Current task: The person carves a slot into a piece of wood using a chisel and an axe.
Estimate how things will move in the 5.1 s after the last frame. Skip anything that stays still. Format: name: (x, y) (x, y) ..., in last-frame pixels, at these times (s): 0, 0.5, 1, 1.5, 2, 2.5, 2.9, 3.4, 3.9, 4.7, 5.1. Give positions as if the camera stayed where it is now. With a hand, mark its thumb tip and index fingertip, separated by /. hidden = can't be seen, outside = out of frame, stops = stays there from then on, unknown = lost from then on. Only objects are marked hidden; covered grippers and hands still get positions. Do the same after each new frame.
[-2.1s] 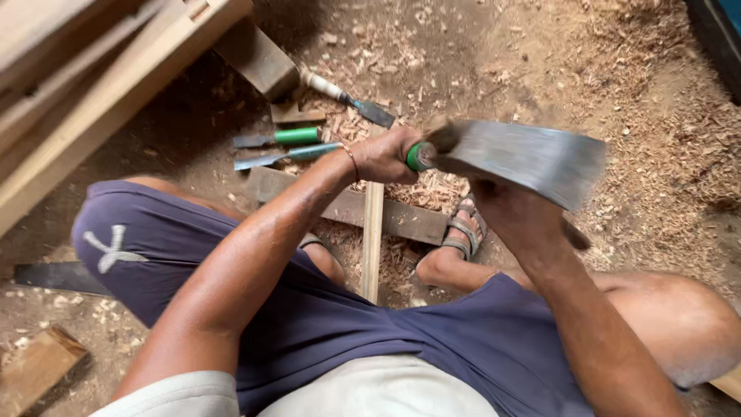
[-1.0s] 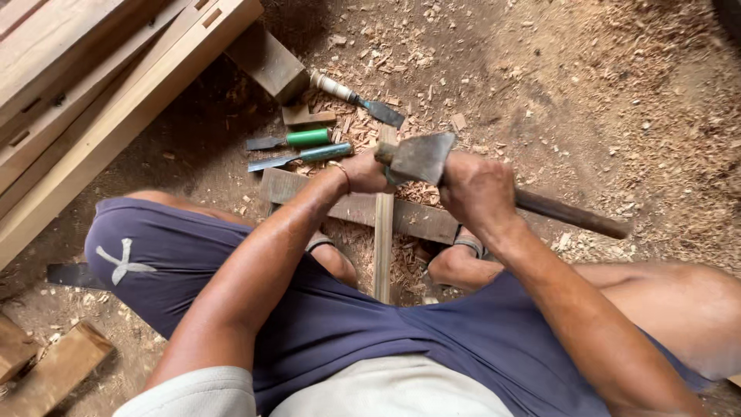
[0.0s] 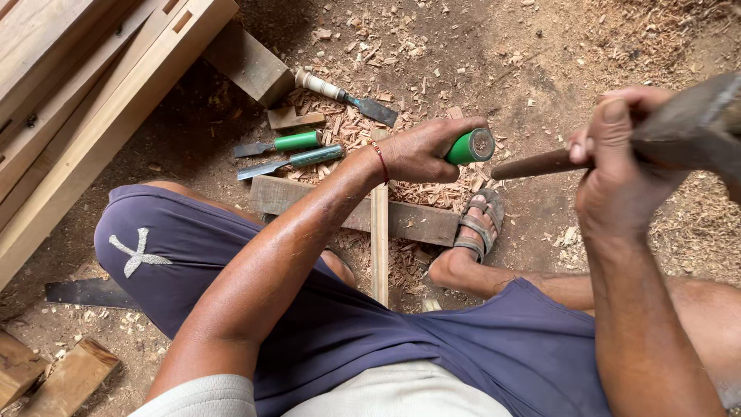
adze-style axe with wooden handle: (683, 127) (695, 127) (677, 149) (675, 150) (587, 157) (584, 193) (509, 187) (448, 175) (517, 163) (507, 122) (509, 128)
narrow chisel with long green handle: (459, 149) (469, 151) (472, 157) (469, 157) (458, 153) (413, 154) (407, 158) (403, 124) (399, 85) (312, 140) (324, 139)
left hand: (454, 173)/(493, 131) (462, 174)/(498, 143) (462, 179)/(504, 146) (457, 179)/(502, 139) (446, 175)/(474, 157) (415, 178)/(442, 154) (420, 184)/(440, 160) (412, 178)/(429, 160) (431, 91)/(414, 71) (317, 143)/(298, 127) (329, 147)/(312, 130)
right hand: (607, 108)/(612, 107) (615, 111)/(622, 117) (583, 122)/(593, 123) (572, 123)/(579, 129) (515, 149)/(521, 137) (476, 155)/(480, 146) (464, 163)/(472, 154) (443, 174)/(454, 165) (462, 166)/(474, 162) (440, 127)/(448, 127) (442, 133)/(449, 133)

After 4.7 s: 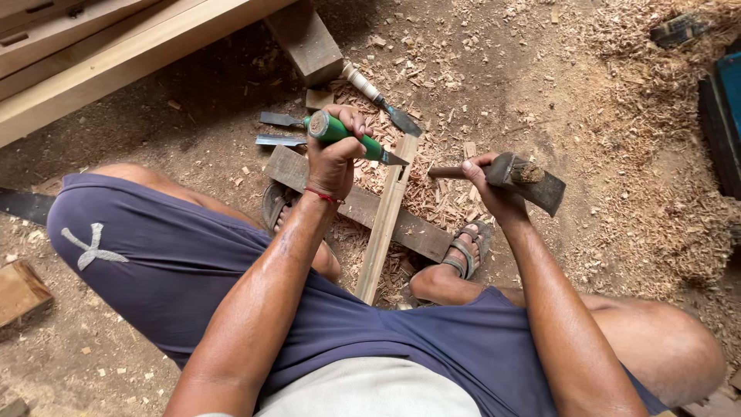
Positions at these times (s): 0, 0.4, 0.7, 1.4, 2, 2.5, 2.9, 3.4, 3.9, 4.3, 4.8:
adze-style axe with wooden handle: (521, 181) (521, 187) (517, 190) (517, 190) (516, 191) (498, 118) (461, 133) (436, 152) (434, 172) (441, 181) (463, 183)
narrow chisel with long green handle: (358, 141) (366, 145) (367, 147) (370, 148) (362, 144) (376, 146) (380, 159) hidden hidden hidden (399, 172)
left hand: (361, 146)/(350, 125) (368, 153)/(360, 132) (369, 158)/(362, 135) (372, 159)/(365, 135) (359, 151)/(349, 127) (391, 162)/(388, 141) (408, 169)/(409, 146) (423, 173)/(418, 143) (430, 181)/(427, 160) (434, 175)/(437, 159) (423, 185)/(421, 178)
right hand: (463, 166)/(467, 169) (463, 173)/(467, 174) (459, 174)/(465, 176) (458, 176)/(463, 179) (456, 178)/(461, 178) (449, 148)/(457, 142) (441, 161)/(447, 162) (452, 180)/(455, 183) (452, 193)/(460, 204) (457, 195)/(460, 200) (441, 189)/(449, 187)

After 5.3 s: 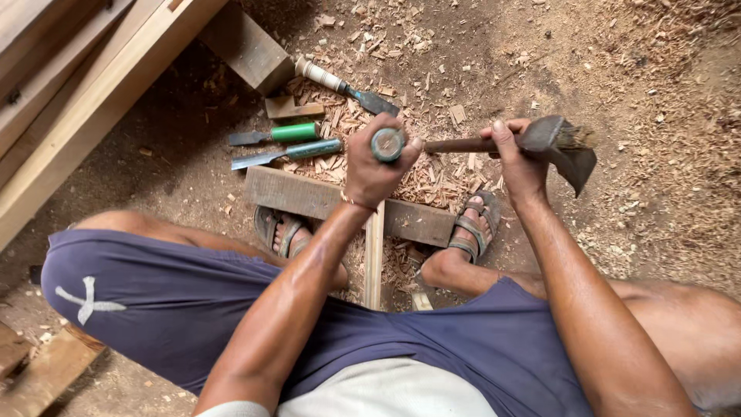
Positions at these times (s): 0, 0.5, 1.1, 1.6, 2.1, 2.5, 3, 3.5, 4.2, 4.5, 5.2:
adze-style axe with wooden handle: (546, 141) (548, 158) (544, 164) (547, 156) (543, 146) (544, 145) (533, 147) (527, 146) stops
narrow chisel with long green handle: (388, 146) (388, 113) (431, 123) stops
wide chisel with dark teal handle: (286, 154) (286, 154) (286, 154) (286, 154) (299, 150) (371, 100) (385, 116) (407, 121) (455, 148) (443, 151) (447, 156)
left hand: (422, 145)/(408, 144) (414, 80)/(396, 75) (420, 59)/(405, 48) (338, 159)/(338, 148) (325, 157)/(322, 137) (377, 88)/(371, 52) (414, 100)/(405, 64) (417, 138)/(406, 97) (402, 187)/(401, 178) (393, 190)/(395, 179) (399, 196)/(400, 186)
right hand: (494, 127)/(496, 132) (491, 134)/(493, 137) (497, 142)/(498, 146) (497, 138)/(504, 141) (489, 132)/(492, 133) (488, 134)/(490, 137) (476, 135)/(475, 140) (469, 137)/(471, 139) (465, 137)/(469, 138) stops

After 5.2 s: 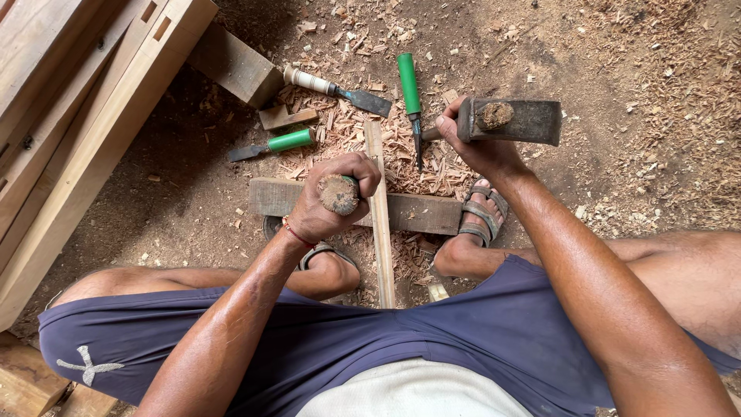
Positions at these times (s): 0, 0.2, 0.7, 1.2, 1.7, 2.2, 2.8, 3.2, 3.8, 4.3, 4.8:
adze-style axe with wooden handle: (505, 120) (506, 121) (505, 122) (510, 121) (506, 121) (507, 121) (505, 121) (507, 124) (505, 125) (502, 127) (405, 161)
wide chisel with dark teal handle: (345, 190) (345, 190) (349, 188) (351, 162) (339, 185) (342, 186) (342, 185) (344, 186) (340, 181) (352, 187) hidden
left hand: (368, 204)/(363, 195) (366, 205)/(362, 195) (367, 203)/(364, 193) (368, 178)/(370, 169) (359, 197)/(356, 190) (361, 199)/(358, 192) (362, 200)/(359, 190) (364, 201)/(361, 191) (359, 198)/(356, 187) (371, 204)/(369, 193) (382, 197)/(381, 175)
right hand: (438, 125)/(444, 126) (438, 124)/(444, 126) (438, 125)/(444, 127) (439, 124)/(444, 124) (440, 125)/(446, 125) (440, 125)/(446, 126) (440, 125)/(446, 127) (441, 126)/(446, 128) (439, 127)/(444, 128) (423, 128)/(439, 127) (403, 155)/(418, 145)

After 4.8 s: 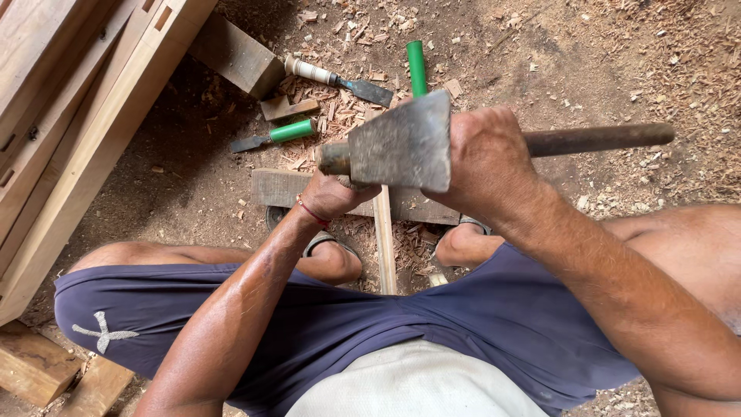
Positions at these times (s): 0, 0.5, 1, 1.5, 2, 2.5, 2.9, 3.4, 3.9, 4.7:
adze-style axe with wooden handle: (408, 145) (401, 139) (420, 146) (398, 148) (392, 140) (446, 160) (469, 157) (385, 143) (450, 134) (464, 218)
left hand: (384, 185)/(384, 163) (397, 179)/(396, 157) (402, 175)/(399, 155) (408, 174)/(403, 153) (405, 171)/(401, 149) (404, 165)/(402, 148) (403, 166)/(401, 148) (403, 163)/(398, 146) (401, 168)/(396, 152) (340, 146)/(330, 134)
right hand: (406, 139)/(421, 129) (416, 139)/(426, 147) (416, 157)/(430, 147) (420, 152)/(425, 147) (418, 154)/(426, 152) (409, 151)/(420, 162) (422, 147)/(429, 156) (412, 151)/(425, 155) (413, 172)/(415, 162) (386, 237)/(407, 225)

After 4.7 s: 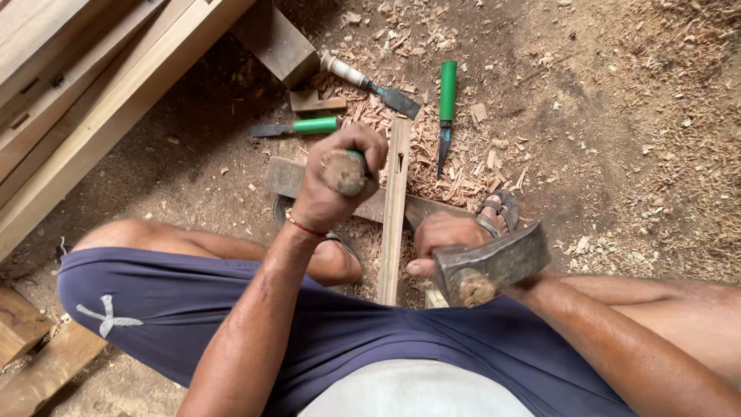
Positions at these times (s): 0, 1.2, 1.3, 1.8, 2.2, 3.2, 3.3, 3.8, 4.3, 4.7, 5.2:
adze-style axe with wooden handle: (489, 264) (475, 269) (476, 270) (475, 268) (445, 204) (418, 200) (402, 182) (468, 181) (656, 254) (675, 130) (637, 144)
wide chisel with dark teal handle: (350, 169) (381, 183) (381, 183) (378, 180) hidden hidden hidden hidden (392, 149) (307, 117) (348, 136)
left hand: (378, 178)/(372, 167) (398, 198)/(399, 186) (400, 199)/(400, 187) (401, 199)/(399, 186) (415, 188)/(409, 179) (421, 180)/(415, 164) (416, 179)/(412, 155) (427, 177)/(421, 155) (408, 154)/(405, 155) (349, 126)/(333, 114) (373, 153)/(367, 139)
right hand: (409, 272)/(427, 261) (407, 280)/(428, 266) (408, 280)/(427, 266) (411, 271)/(431, 261) (439, 185)/(446, 187) (428, 191)/(435, 189) (430, 184)/(436, 194) (437, 191)/(440, 192) (559, 174)/(577, 175) (576, 130)/(608, 120) (546, 150)/(571, 133)

